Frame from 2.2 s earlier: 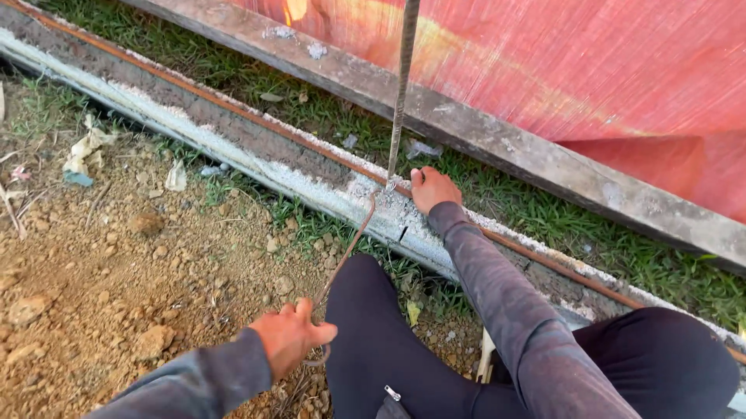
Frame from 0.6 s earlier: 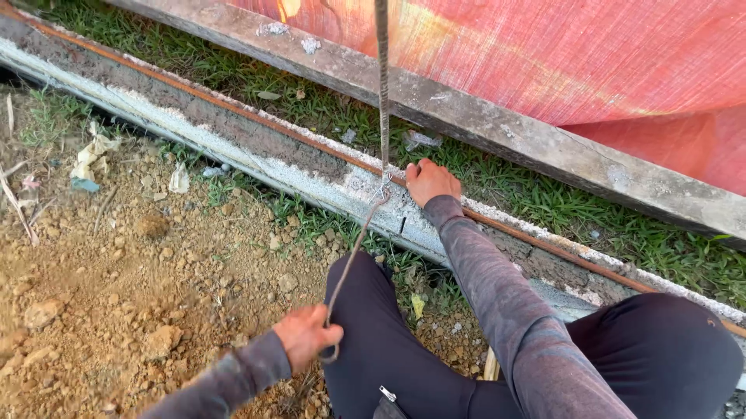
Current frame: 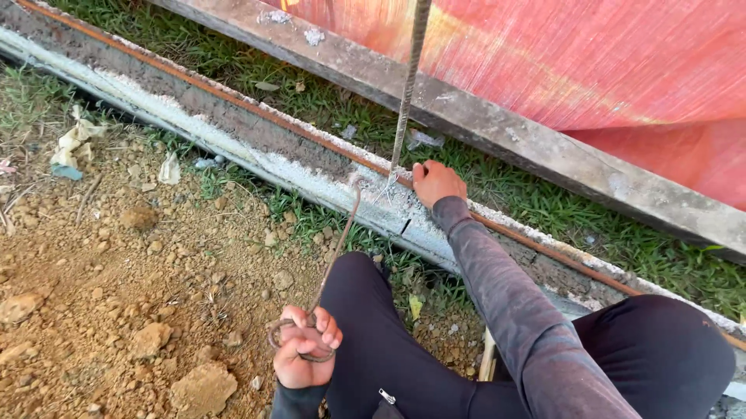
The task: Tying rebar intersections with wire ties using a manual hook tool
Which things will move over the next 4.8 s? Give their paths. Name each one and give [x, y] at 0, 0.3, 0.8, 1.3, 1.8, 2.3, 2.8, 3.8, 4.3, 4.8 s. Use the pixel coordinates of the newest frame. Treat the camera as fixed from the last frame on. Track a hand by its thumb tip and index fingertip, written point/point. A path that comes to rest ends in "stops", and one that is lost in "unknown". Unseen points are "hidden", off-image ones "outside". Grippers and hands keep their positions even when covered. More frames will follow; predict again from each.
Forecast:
rusty rebar hook tool with loop handle: [328, 275] [332, 279] [332, 280] [336, 281] [319, 264] [303, 243] [340, 255] [338, 279] [249, 320] hidden
silver wire tie: [387, 186] [389, 189] [391, 187] [393, 189] [395, 185] [389, 188] [406, 179] [390, 202] stops
left hand: [310, 344]/[300, 326] [308, 343]/[301, 326] [306, 341]/[298, 326] [310, 333]/[306, 330] [275, 311]/[282, 311] [255, 288]/[271, 276] [291, 323]/[312, 308] [314, 352]/[321, 347] [248, 376]/[239, 355] unknown
right hand: [418, 168]/[425, 180] [420, 168]/[427, 181] [421, 169]/[428, 182] [421, 170]/[427, 185] [423, 173]/[429, 185] [424, 172]/[427, 182] [433, 172]/[437, 186] [442, 171]/[443, 178] [586, 260]/[586, 242] outside

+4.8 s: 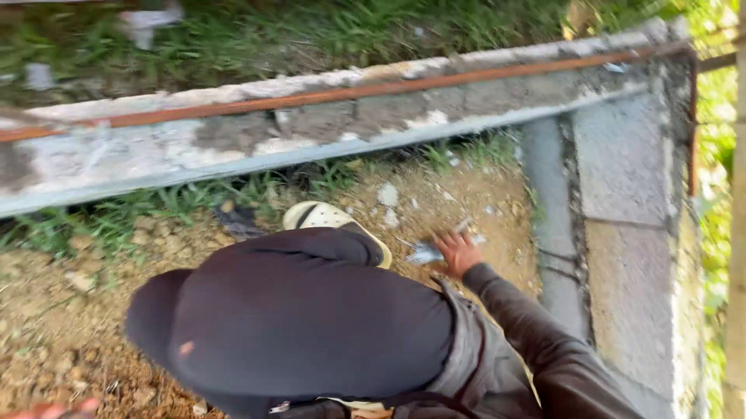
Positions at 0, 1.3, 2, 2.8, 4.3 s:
bundle of silver wire ties: [429, 251] [272, 71] [294, 86] [278, 71] [282, 76]
silver wire tie: [100, 117] [100, 117] [100, 117] [106, 113] [141, 115]
right hand: [436, 272]/[433, 236] [247, 74]/[260, 57] [277, 93]/[278, 68] [247, 77]/[265, 51] [254, 80]/[262, 60]

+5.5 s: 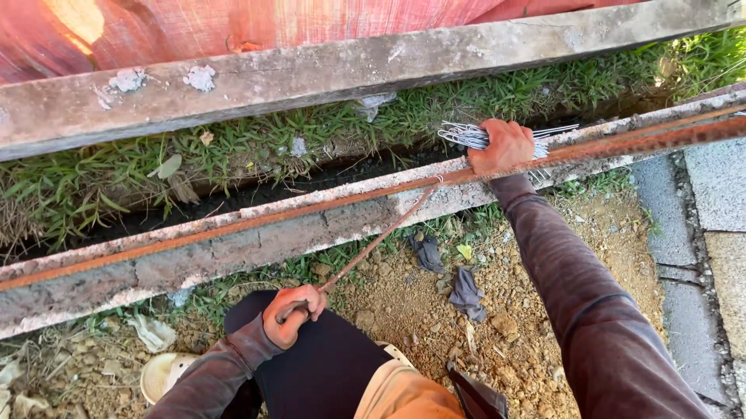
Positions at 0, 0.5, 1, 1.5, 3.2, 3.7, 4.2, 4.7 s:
rusty rebar hook tool with loop handle: [359, 258] [359, 257] [350, 255] [357, 270] [199, 259] outside outside outside
bundle of silver wire ties: [501, 141] [502, 144] [503, 142] [492, 143] [475, 92] [353, 168] [122, 311] outside
left hand: [303, 316]/[310, 311] [305, 305]/[317, 302] [296, 317]/[304, 306] [283, 312]/[288, 306] [293, 292]/[285, 323] outside outside outside
right hand: [478, 144]/[481, 133] [470, 146]/[486, 130] [475, 143]/[483, 130] [464, 142]/[476, 128] [479, 108]/[484, 105] unknown

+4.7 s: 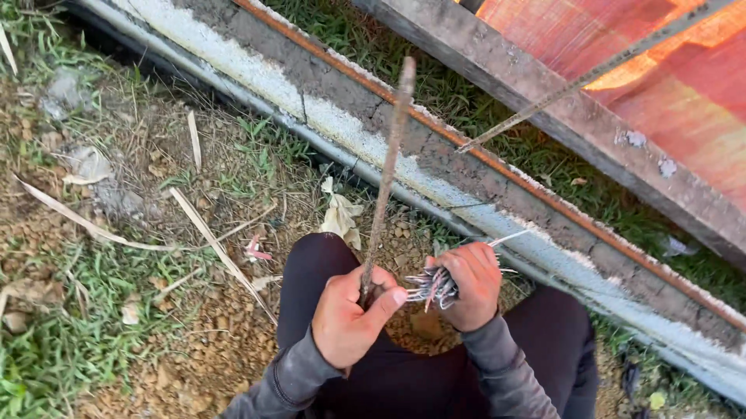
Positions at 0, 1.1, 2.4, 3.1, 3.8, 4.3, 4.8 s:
rusty rebar hook tool with loop handle: [380, 215] [349, 213] [495, 128] [499, 139] [500, 126] stops
silver wire tie: hidden [403, 264] [578, 209] [559, 219] [526, 156] [515, 164] [509, 172]
left hand: [398, 296]/[393, 299] [374, 257]/[371, 259] [476, 165]/[473, 153] [485, 166]/[476, 158] [482, 162]/[470, 156] [484, 156]/[474, 155] [486, 148]/[477, 151]
right hand: [425, 266]/[434, 263] [425, 279]/[435, 270] [577, 224]/[584, 219] [565, 226]/[571, 228] [549, 161]/[543, 157] [537, 165]/[536, 173] [521, 180]/[516, 180]

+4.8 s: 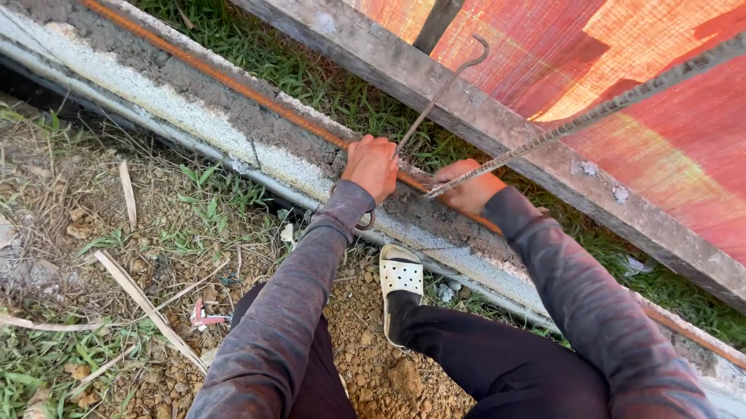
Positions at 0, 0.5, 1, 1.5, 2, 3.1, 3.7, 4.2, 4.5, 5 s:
rusty rebar hook tool with loop handle: [409, 134] [389, 122] [374, 288] [406, 306] [420, 315] [345, 297] [370, 314] [360, 308] [353, 303] [340, 301]
left hand: [397, 161]/[388, 166] [377, 170]/[365, 180] [367, 318]/[374, 348] [398, 326]/[397, 356] [405, 315]/[406, 351] [380, 414]/[365, 380] [327, 401]/[341, 377] [298, 369]/[314, 373] [298, 359]/[311, 363] [294, 353]/[302, 355]
right hand: [437, 190]/[433, 190] [443, 187]/[435, 183] [453, 187]/[440, 186] [449, 184]/[435, 179] [447, 186]/[442, 184] [448, 186]/[439, 186] [452, 189]/[440, 187] [467, 186]/[473, 193] [462, 198]/[454, 205] [417, 203]/[412, 205]

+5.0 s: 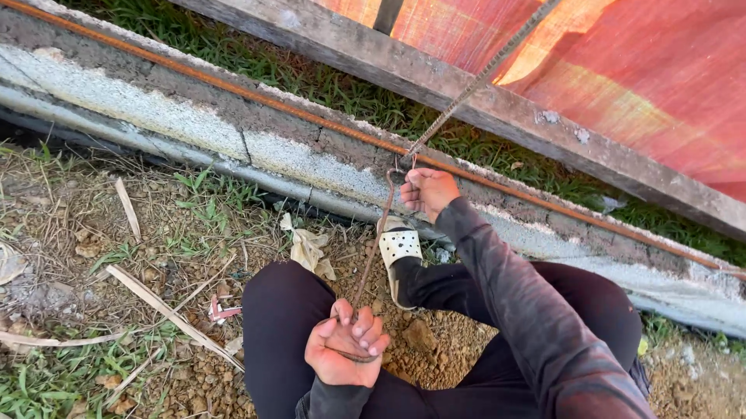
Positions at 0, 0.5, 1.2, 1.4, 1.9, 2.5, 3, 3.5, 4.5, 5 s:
rusty rebar hook tool with loop handle: [366, 270] [385, 270] [385, 262] [395, 270] [384, 268] [381, 278] [372, 248] [385, 247] [379, 254] [376, 252]
left hand: [335, 324]/[342, 324] [356, 331]/[361, 326] [367, 347]/[375, 321] [379, 360]/[385, 335] [365, 348]/[368, 337] [354, 373]/[355, 354] [344, 322]/[341, 299] [364, 320]/[360, 298] [365, 366]/[362, 338] [354, 326]/[352, 302]
right hand: [414, 174]/[408, 178] [406, 175]/[398, 175] [445, 155]/[428, 182] [479, 103]/[466, 110] [418, 134]/[423, 145] [418, 134]/[424, 147] [419, 134]/[423, 147] [417, 133]/[423, 145] [422, 122]/[420, 151] [423, 120]/[424, 152]

